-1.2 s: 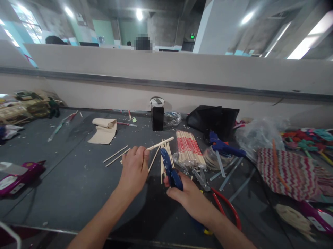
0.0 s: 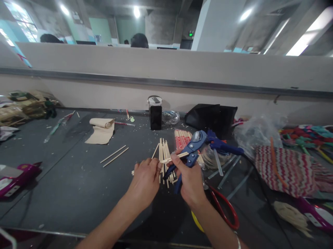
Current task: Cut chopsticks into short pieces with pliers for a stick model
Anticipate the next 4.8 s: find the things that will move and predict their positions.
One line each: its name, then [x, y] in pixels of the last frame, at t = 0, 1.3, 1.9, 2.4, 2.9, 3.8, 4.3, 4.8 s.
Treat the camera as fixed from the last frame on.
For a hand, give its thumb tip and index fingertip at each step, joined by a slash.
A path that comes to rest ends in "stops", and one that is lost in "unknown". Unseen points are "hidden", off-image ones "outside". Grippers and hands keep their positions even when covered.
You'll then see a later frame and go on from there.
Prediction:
blue cutting pliers: [189, 154] [175, 176] [201, 163] [200, 165] [194, 160] [192, 159] [194, 165] [163, 143]
bunch of wooden chopsticks: [161, 163] [157, 160] [165, 179] [172, 185] [172, 171] hidden hidden [129, 143]
left hand: [160, 164]/[160, 169] [157, 164]/[154, 175] [165, 179]/[162, 195] [173, 184]/[167, 203] [170, 175]/[168, 187] unknown
right hand: [173, 155]/[176, 153] [177, 188]/[173, 169] [177, 182]/[178, 171] [174, 184]/[176, 177] [173, 170]/[174, 167] [178, 169]/[177, 165] [181, 177]/[180, 171] [151, 154]/[154, 149]

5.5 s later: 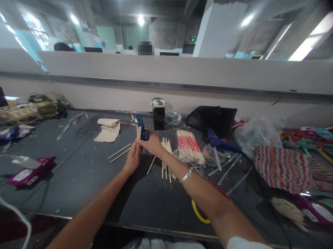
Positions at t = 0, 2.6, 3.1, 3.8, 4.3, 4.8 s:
blue cutting pliers: [142, 129] [172, 153] [183, 182] [188, 203] [182, 193] [177, 181]
bunch of wooden chopsticks: [138, 138] hidden [162, 177] [183, 200] [176, 186] [171, 178]
right hand: [137, 141]/[139, 137] [171, 163]/[170, 157] [186, 186]/[178, 163] [191, 197]/[181, 172] [194, 193]/[178, 171] [184, 189]/[177, 180]

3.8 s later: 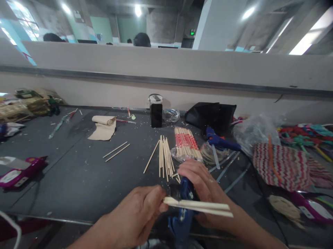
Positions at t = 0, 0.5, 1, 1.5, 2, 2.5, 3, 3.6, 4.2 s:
blue cutting pliers: [184, 206] [179, 194] [174, 180] [162, 167] [162, 166] [165, 172] [169, 172] [165, 159] [170, 164]
bunch of wooden chopsticks: [180, 203] [173, 188] [167, 179] [153, 167] [151, 166] [155, 169] [157, 170] [149, 165] [145, 160]
left hand: [161, 207]/[164, 212] [161, 198]/[164, 204] [162, 188]/[159, 199] [155, 167]/[149, 179] [156, 163]/[149, 174] [158, 169]/[150, 181] [160, 170]/[153, 183] [159, 157]/[153, 166] [151, 156]/[148, 165]
right hand: [188, 199]/[177, 174] [191, 193]/[175, 171] [181, 189]/[173, 180] [162, 177]/[166, 181] [160, 176]/[165, 181] [162, 185]/[167, 185] [167, 180]/[169, 186] [166, 173]/[174, 177] [167, 178]/[174, 181]

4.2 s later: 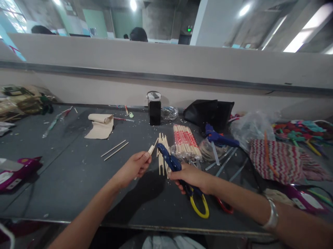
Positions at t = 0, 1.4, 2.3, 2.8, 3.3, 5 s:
blue cutting pliers: [171, 161] [180, 147] [183, 167] stops
bunch of wooden chopsticks: [146, 158] [141, 151] [115, 151] stops
single wooden chopstick: [154, 154] [154, 154] [154, 154] [152, 150] [164, 147] hidden
left hand: [151, 154]/[149, 163] [142, 154]/[141, 157] [134, 145]/[134, 147] [149, 151]/[147, 154] [164, 156]/[159, 157] unknown
right hand: [167, 175]/[174, 179] [165, 157]/[164, 155] [170, 175]/[168, 172] stops

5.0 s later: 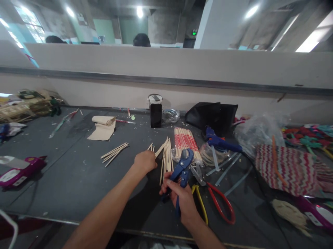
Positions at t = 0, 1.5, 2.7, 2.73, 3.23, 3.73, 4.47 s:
blue cutting pliers: [181, 171] [181, 171] [180, 172] [180, 172] [171, 161] [136, 133] [136, 129]
bunch of wooden chopsticks: hidden [125, 144] [123, 149] [124, 148] [127, 146] [132, 147] [132, 145]
right hand: [167, 180]/[166, 176] [167, 179]/[166, 176] [166, 179]/[165, 176] [166, 179]/[165, 176] [159, 173]/[160, 170] [129, 151]/[131, 142] [130, 144]/[132, 142]

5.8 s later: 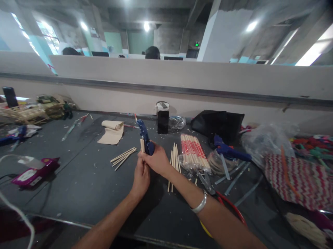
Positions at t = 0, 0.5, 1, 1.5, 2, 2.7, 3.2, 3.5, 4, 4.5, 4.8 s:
blue cutting pliers: [146, 138] [149, 138] [175, 158] [181, 171] [182, 174] [186, 178] [188, 176] [187, 182] [184, 190] [184, 198] [182, 207]
bunch of wooden chopsticks: [143, 151] [144, 151] [137, 150] [137, 153] [138, 153] [131, 149] [146, 154] [161, 172] [170, 186] [175, 196] [176, 200]
left hand: [149, 161]/[148, 152] [149, 159]/[149, 150] [142, 157]/[144, 162] [142, 157]/[144, 164] [142, 158]/[143, 166] [134, 143]/[135, 154] [149, 161]/[148, 169] [163, 181]/[157, 196] [169, 200]/[159, 217] [174, 211]/[160, 228] [176, 217]/[157, 227]
right hand: [140, 153]/[144, 152] [141, 152]/[144, 149] [162, 167]/[164, 165] [168, 180]/[170, 177] [170, 183]/[171, 181] [175, 189]/[174, 186] [179, 185]/[179, 180] [190, 191]/[184, 173] [193, 200]/[181, 175] [194, 204]/[182, 176] [199, 212]/[179, 180]

